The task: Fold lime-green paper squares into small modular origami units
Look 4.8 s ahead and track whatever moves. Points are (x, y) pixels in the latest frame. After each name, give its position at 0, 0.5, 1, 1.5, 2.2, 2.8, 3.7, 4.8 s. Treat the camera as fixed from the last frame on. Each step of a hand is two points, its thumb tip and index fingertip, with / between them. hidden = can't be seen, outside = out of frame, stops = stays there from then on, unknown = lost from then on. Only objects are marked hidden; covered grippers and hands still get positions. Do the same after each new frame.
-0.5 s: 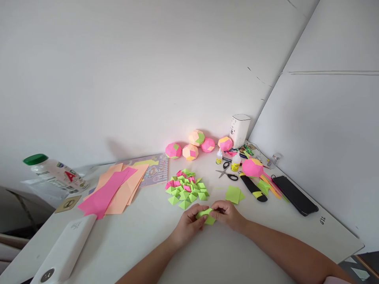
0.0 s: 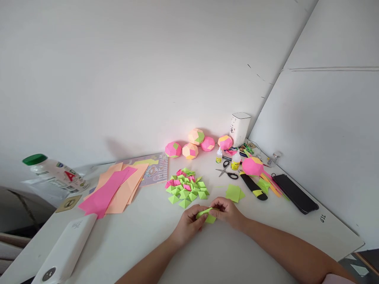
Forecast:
left hand: (207, 214)/(212, 210) (208, 214)/(212, 211) (210, 217)/(211, 212) (209, 215)/(209, 213) (207, 212)/(206, 213) (207, 211)/(204, 214) (207, 212)/(204, 213) (208, 213)/(204, 218)

